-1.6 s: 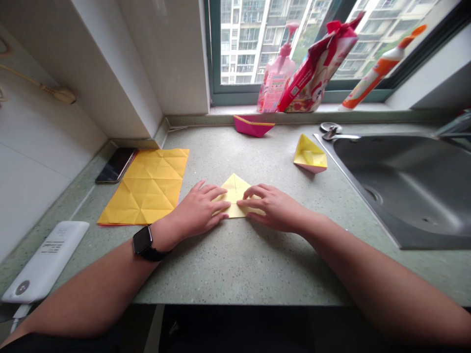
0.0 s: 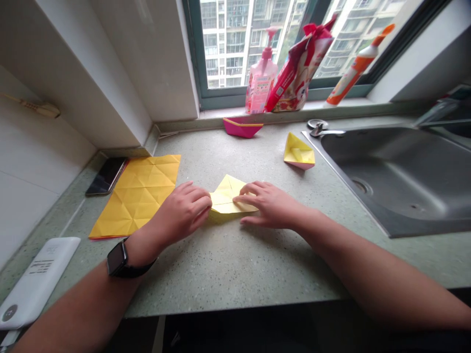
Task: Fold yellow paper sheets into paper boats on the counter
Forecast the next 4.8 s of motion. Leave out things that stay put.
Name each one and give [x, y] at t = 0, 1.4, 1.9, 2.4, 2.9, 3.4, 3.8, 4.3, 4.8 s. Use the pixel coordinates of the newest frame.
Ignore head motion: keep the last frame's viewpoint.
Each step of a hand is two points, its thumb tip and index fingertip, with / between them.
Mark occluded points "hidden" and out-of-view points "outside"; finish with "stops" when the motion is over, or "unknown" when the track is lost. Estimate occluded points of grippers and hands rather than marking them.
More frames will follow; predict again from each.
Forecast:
pale yellow folded paper: [229, 196] [243, 205] [221, 209] [228, 205] [228, 201] [228, 202] [230, 201] [228, 198] [230, 195]
left hand: [208, 208]/[208, 213] [226, 233]/[235, 218] [223, 223]/[220, 201] [221, 226]/[222, 212] [214, 210]/[216, 207] [210, 207]/[216, 200] [221, 221]/[228, 215] [224, 228]/[232, 211] [226, 227]/[234, 209]
right hand: [240, 218]/[234, 205] [257, 199]/[237, 199] [248, 221]/[227, 216] [246, 220]/[237, 211] [248, 208]/[248, 213] [249, 202]/[238, 200] [248, 200]/[238, 199] [245, 198]/[236, 199] [243, 210]/[233, 211]

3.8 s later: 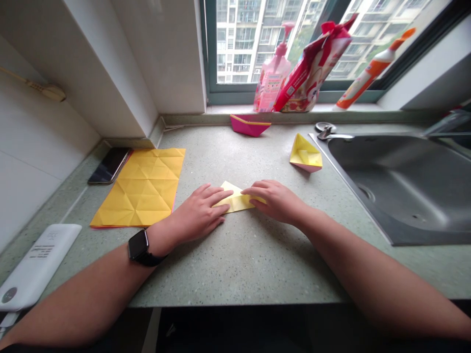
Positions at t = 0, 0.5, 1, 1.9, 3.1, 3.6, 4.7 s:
left hand: [223, 218]/[231, 212] [227, 225]/[235, 208] [229, 224]/[237, 207] [229, 224]/[235, 209] [222, 219]/[224, 214] [213, 223]/[208, 223] [223, 223]/[233, 210]
right hand: [252, 198]/[242, 197] [249, 197]/[240, 197] [246, 209]/[236, 209] [273, 191]/[269, 195] [245, 212]/[232, 206] [245, 212]/[233, 207] [256, 199]/[248, 201]

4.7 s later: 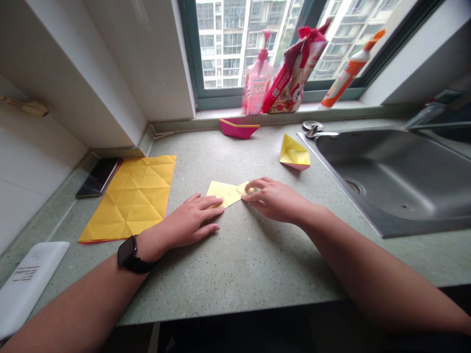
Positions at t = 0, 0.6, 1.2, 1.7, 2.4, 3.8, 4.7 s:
pale yellow folded paper: [227, 195] [224, 194] [219, 200] [215, 202] [213, 213] [216, 214] [218, 213]
left hand: [217, 228]/[226, 214] [217, 230]/[226, 211] [215, 244]/[225, 218] [219, 233]/[225, 212] [223, 239]/[233, 219] [226, 243]/[235, 218] [226, 244]/[235, 220]
right hand: [249, 201]/[241, 203] [256, 185]/[247, 184] [241, 209]/[227, 204] [237, 223]/[231, 213] [241, 206]/[240, 209] [237, 202]/[239, 206] [234, 211]/[238, 205]

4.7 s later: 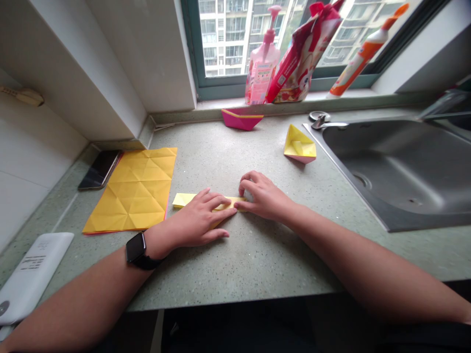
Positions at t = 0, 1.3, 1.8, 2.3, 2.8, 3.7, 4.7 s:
pale yellow folded paper: [219, 206] [219, 206] [219, 207] [222, 209] [231, 196] [230, 190] [230, 192]
left hand: [228, 236]/[237, 213] [228, 236]/[237, 214] [227, 235]/[236, 215] [224, 227]/[235, 208] [213, 208]/[214, 194] [218, 223]/[222, 205] [217, 209]/[216, 212]
right hand: [236, 204]/[240, 198] [239, 199]/[241, 193] [241, 199]/[242, 193] [241, 199]/[243, 190] [253, 188]/[255, 187] [237, 210]/[230, 201] [242, 200]/[232, 205]

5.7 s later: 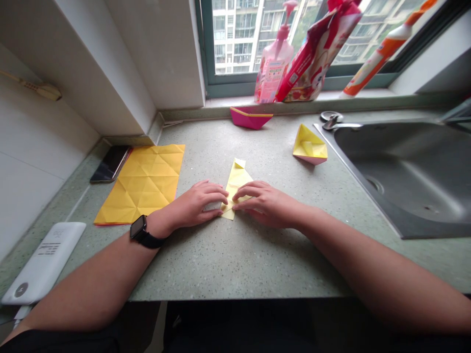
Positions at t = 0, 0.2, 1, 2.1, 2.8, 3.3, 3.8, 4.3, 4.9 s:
pale yellow folded paper: [236, 186] [236, 186] [235, 186] [235, 186] [233, 186] [233, 185] [234, 186] [235, 183] [254, 186]
left hand: [224, 211]/[229, 208] [224, 214]/[228, 213] [224, 222]/[226, 225] [226, 223]/[228, 223] [228, 225]/[231, 221] [228, 222]/[230, 217] [226, 213]/[225, 217] [226, 205]/[226, 208] [225, 206]/[225, 176]
right hand: [245, 209]/[231, 214] [246, 208]/[234, 213] [246, 208]/[235, 212] [243, 209]/[236, 210] [244, 207]/[236, 209] [246, 206]/[235, 203] [248, 193]/[239, 182] [243, 201]/[233, 188] [263, 172]/[255, 175]

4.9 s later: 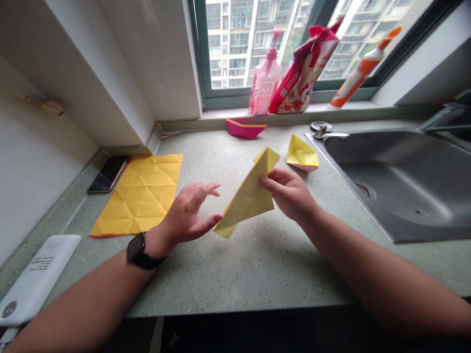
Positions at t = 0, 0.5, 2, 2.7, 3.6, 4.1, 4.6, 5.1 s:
pale yellow folded paper: [250, 194] [240, 205] [238, 194] [238, 193] [238, 193] [240, 191] [238, 195] [226, 202]
left hand: [222, 215]/[222, 185] [228, 225]/[235, 216] [223, 216]/[223, 220] [224, 218]/[230, 221] [217, 223]/[213, 225] [224, 228]/[228, 218] [217, 217]/[217, 211] [212, 205]/[207, 192]
right hand: [258, 181]/[251, 183] [248, 195]/[241, 186] [238, 224]/[230, 225] [239, 222]/[228, 222] [241, 219]/[231, 218] [241, 225]/[227, 218] [244, 209]/[237, 207] [246, 219]/[234, 205]

